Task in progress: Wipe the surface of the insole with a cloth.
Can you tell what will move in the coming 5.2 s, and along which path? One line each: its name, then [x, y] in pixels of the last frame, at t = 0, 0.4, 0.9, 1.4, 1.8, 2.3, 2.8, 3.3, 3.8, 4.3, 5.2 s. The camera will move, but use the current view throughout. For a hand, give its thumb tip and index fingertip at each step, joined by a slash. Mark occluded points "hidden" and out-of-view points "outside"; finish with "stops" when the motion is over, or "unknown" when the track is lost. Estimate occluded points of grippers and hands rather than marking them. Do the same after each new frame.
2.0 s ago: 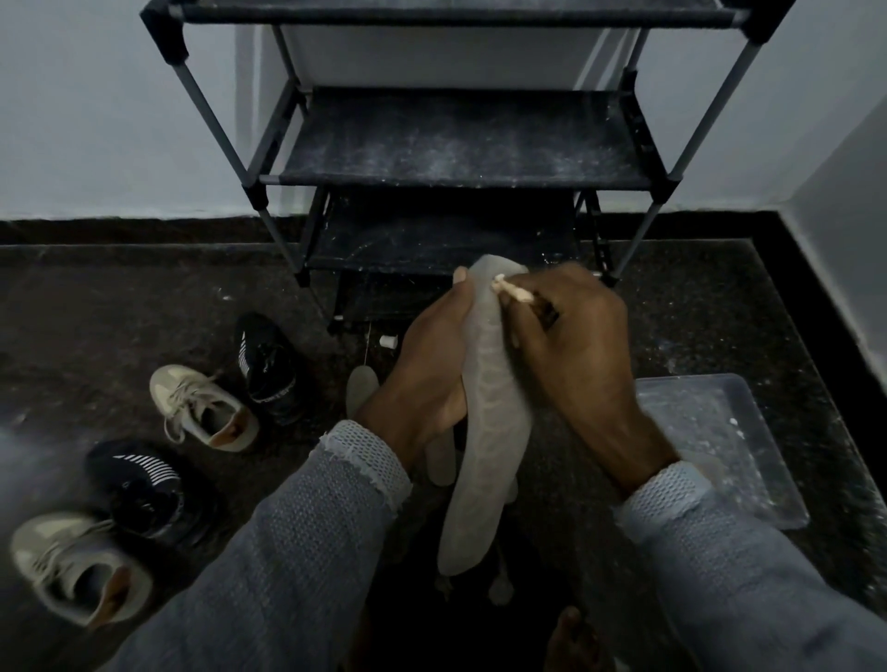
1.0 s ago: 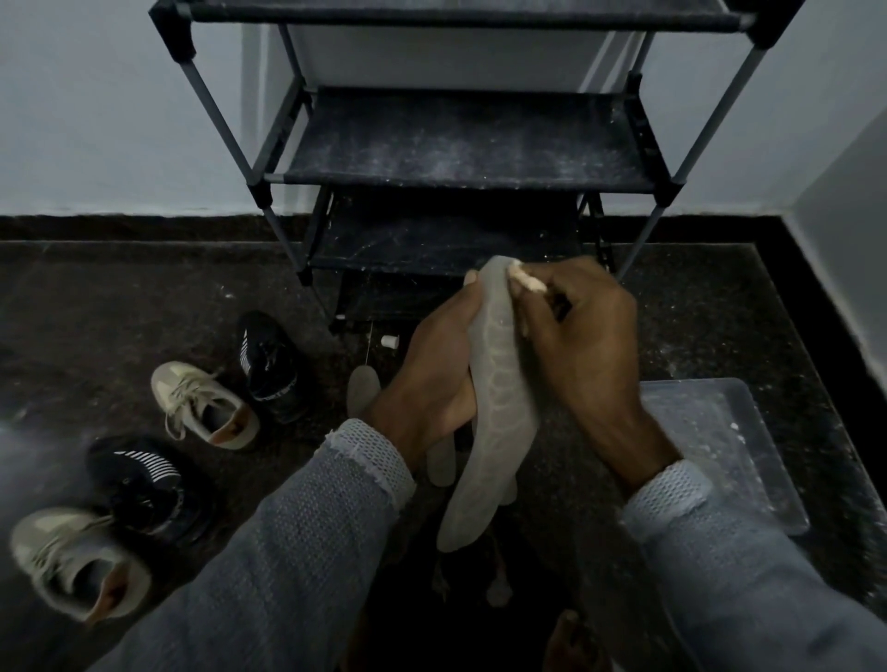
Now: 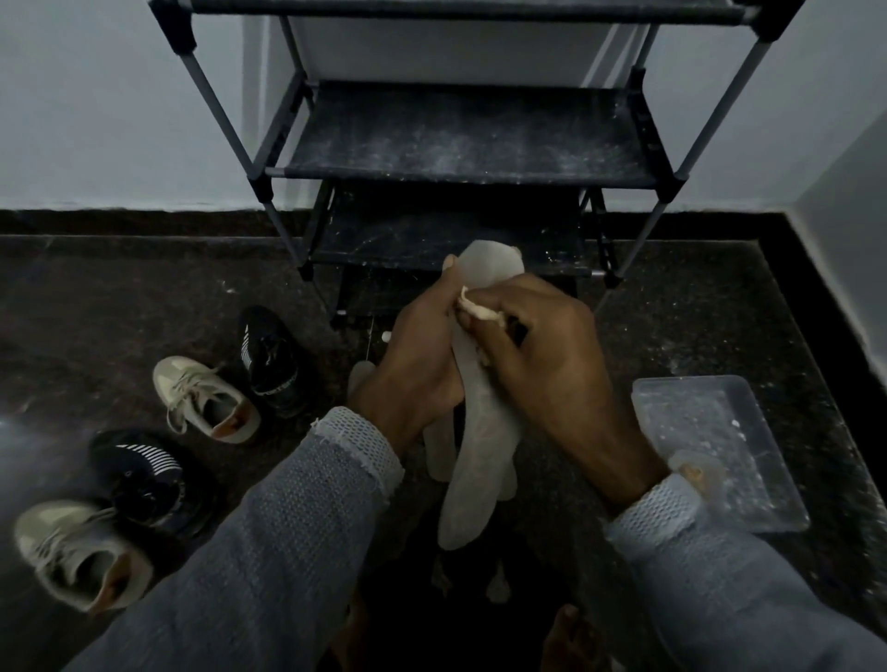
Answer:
small pale yellow cloth: [480, 309] [476, 313] [488, 303] [528, 277] [529, 275] [535, 280] [520, 287] [486, 312] [467, 316] [480, 308] [492, 298]
left hand: [454, 265]/[508, 281] [452, 266]/[502, 279] [459, 270]/[508, 288] [477, 280]/[522, 296] [479, 289]/[519, 297] [485, 285]/[526, 299] [471, 282]/[517, 302] [457, 273]/[509, 298] [444, 268]/[496, 286] stops
right hand: [474, 307]/[461, 298] [470, 310]/[457, 304] [485, 304]/[474, 304] [524, 277]/[515, 274] [525, 275]/[515, 270] [535, 279]/[525, 270] [516, 290]/[506, 274] [484, 310]/[470, 295] [466, 312]/[450, 304] [478, 306]/[467, 307] [491, 297]/[484, 298]

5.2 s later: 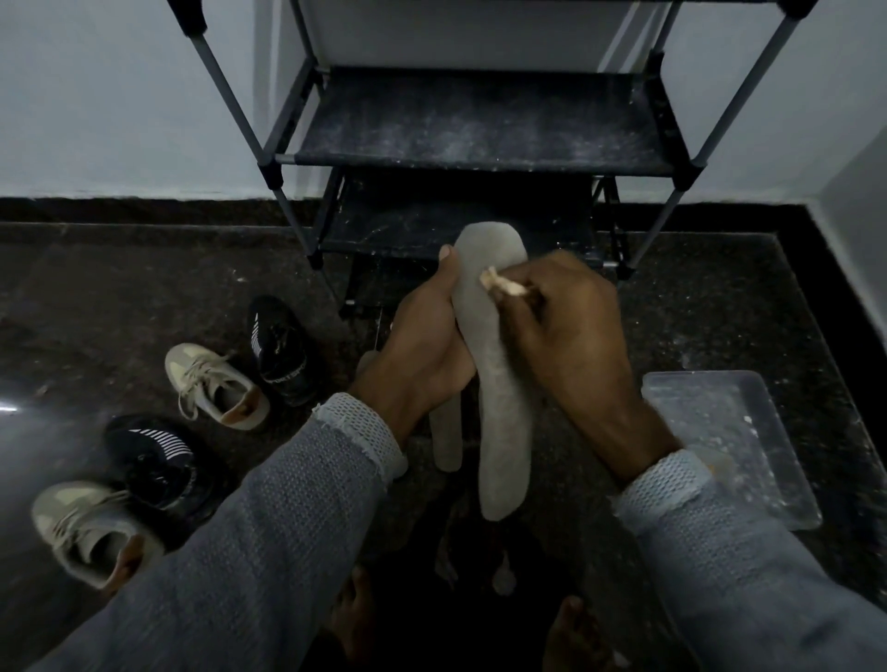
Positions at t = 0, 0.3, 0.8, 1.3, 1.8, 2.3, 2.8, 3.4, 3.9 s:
grey insole: [502, 370] [489, 370] [502, 374] [515, 370] [516, 378] [515, 371] [520, 347] [513, 346] [513, 361]
small pale yellow cloth: [502, 284] [476, 298] [498, 283] [539, 262] [550, 267] [550, 264] [574, 260] [566, 249] [539, 265]
left hand: [448, 253]/[507, 274] [456, 258]/[510, 273] [462, 267]/[519, 279] [478, 273]/[526, 287] [493, 286]/[526, 291] [479, 271]/[526, 282] [490, 261]/[524, 259] [491, 264]/[511, 263] [481, 263]/[534, 279]
right hand: [501, 283]/[493, 284] [477, 298]/[465, 296] [497, 283]/[489, 286] [537, 265]/[530, 264] [549, 266]/[540, 261] [540, 260]/[535, 271] [560, 255]/[560, 250] [557, 248]/[555, 240] [537, 265]/[532, 260]

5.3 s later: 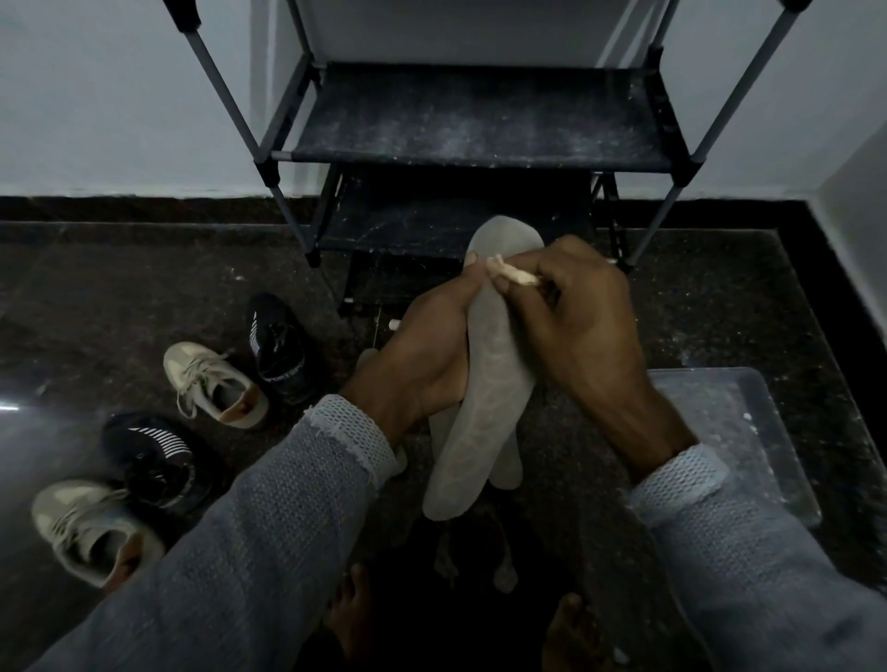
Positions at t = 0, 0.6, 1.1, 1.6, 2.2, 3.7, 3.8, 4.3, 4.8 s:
grey insole: [498, 366] [501, 360] [510, 366] [509, 359] [498, 347] [499, 368] [490, 375] [489, 379] [486, 370]
small pale yellow cloth: [510, 272] [537, 262] [530, 259] [562, 263] [559, 260] [518, 264] [491, 279] [507, 257] [521, 259]
left hand: [479, 262]/[533, 282] [475, 264]/[525, 280] [490, 275]/[538, 289] [481, 262]/[521, 279] [473, 252]/[516, 264] [465, 256]/[520, 277] [458, 254]/[515, 279] [469, 264]/[515, 280] [461, 250]/[511, 276]
right hand: [505, 274]/[498, 265] [529, 258]/[530, 258] [524, 260]/[521, 253] [551, 253]/[546, 255] [546, 261]/[550, 247] [503, 261]/[499, 260] [473, 279]/[467, 280] [502, 256]/[492, 253] [511, 254]/[502, 258]

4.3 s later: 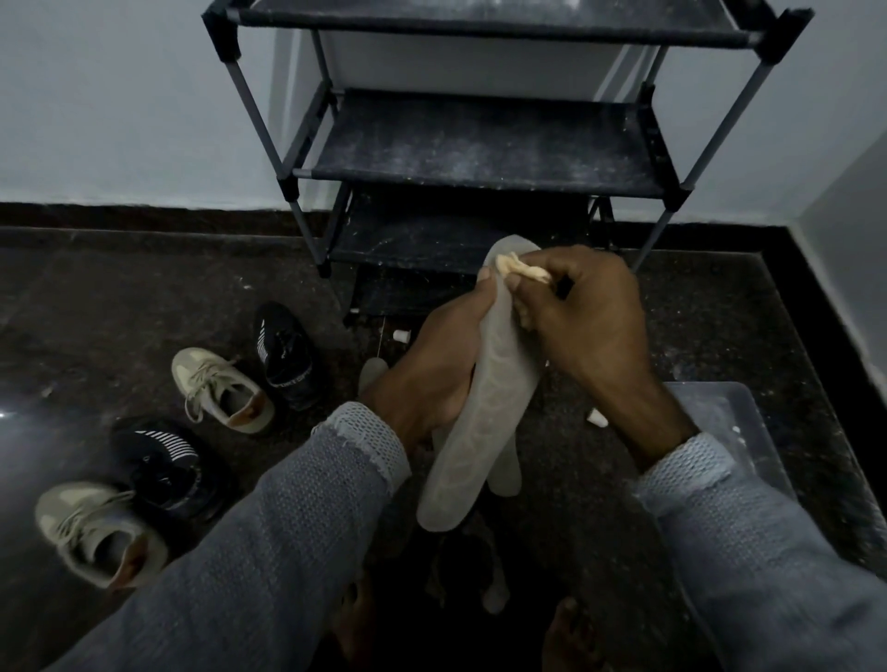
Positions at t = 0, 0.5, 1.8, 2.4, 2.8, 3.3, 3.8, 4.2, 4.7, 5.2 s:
grey insole: [500, 381] [497, 373] [500, 367] [491, 369] [490, 368] [481, 367] [478, 359] [472, 356] [479, 347] [489, 362]
small pale yellow cloth: [520, 270] [532, 273] [551, 260] [498, 280] [500, 285] [488, 285] [500, 284] [482, 291] [513, 277] [497, 285]
left hand: [485, 276]/[524, 292] [478, 263]/[521, 288] [478, 259]/[536, 278] [468, 254]/[520, 274] [469, 254]/[521, 273] [451, 249]/[506, 273] [438, 244]/[500, 268] [430, 240]/[496, 264] [439, 240]/[506, 265] [453, 248]/[509, 280]
right hand: [515, 269]/[506, 266] [524, 268]/[515, 271] [543, 252]/[535, 248] [489, 279]/[476, 269] [491, 284]/[480, 276] [483, 284]/[474, 281] [493, 279]/[489, 296] [477, 288]/[473, 292] [505, 275]/[504, 273] [487, 283]/[486, 287]

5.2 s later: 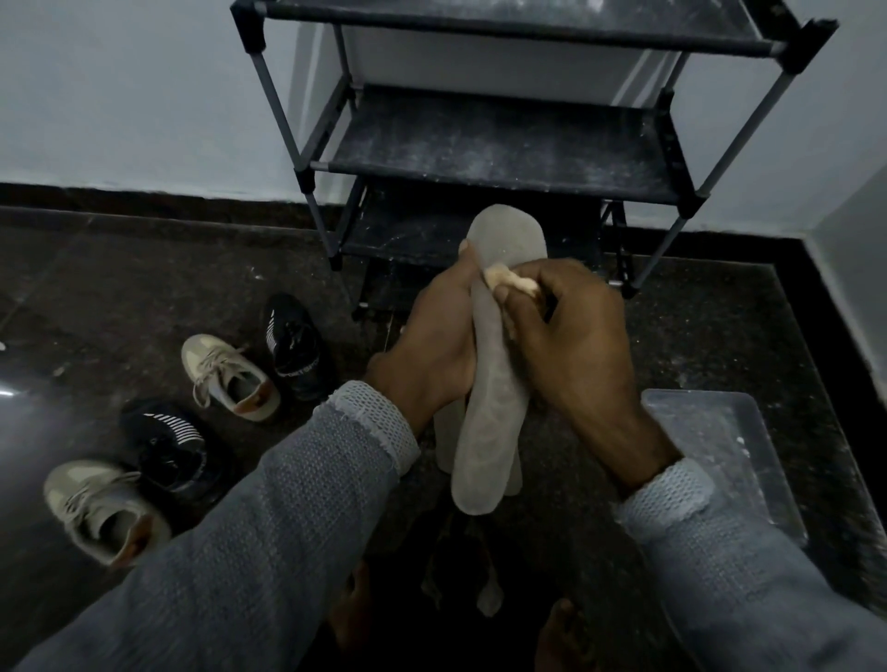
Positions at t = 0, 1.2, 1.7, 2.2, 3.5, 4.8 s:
grey insole: [498, 359] [503, 362] [493, 345] [491, 343] [497, 335] [493, 351]
small pale yellow cloth: [510, 283] [524, 272] [525, 279] [509, 290] [540, 276] [548, 264]
left hand: [468, 244]/[521, 278] [469, 253]/[522, 277] [447, 243]/[507, 268] [442, 237]/[504, 268] [443, 238]/[508, 266] [494, 268]/[521, 294]
right hand: [500, 280]/[499, 284] [515, 268]/[511, 275] [514, 274]/[515, 286] [491, 290]/[492, 292] [528, 268]/[525, 271] [544, 264]/[544, 256]

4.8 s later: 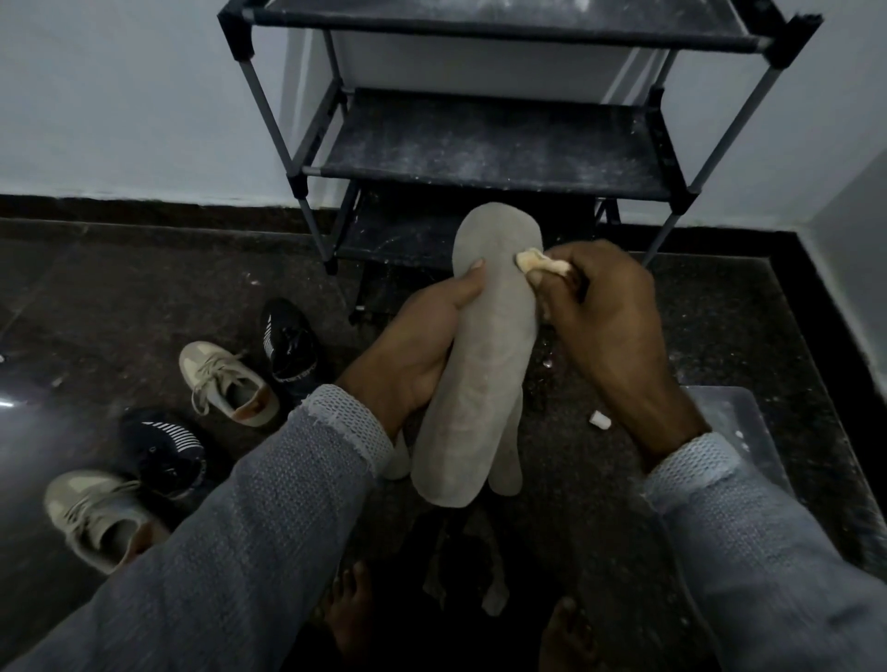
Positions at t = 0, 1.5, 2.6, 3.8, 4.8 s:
grey insole: [486, 352] [477, 362] [454, 367] [485, 385] [492, 395]
small pale yellow cloth: [539, 265] [509, 302] [521, 308] [515, 282] [544, 259]
left hand: [485, 270]/[513, 295] [476, 269]/[516, 298] [449, 245]/[484, 273] [519, 300]/[541, 287] [514, 362]/[541, 266]
right hand: [535, 265]/[535, 256] [494, 299]/[494, 307] [502, 305]/[507, 313] [504, 278]/[501, 287] [536, 256]/[531, 248]

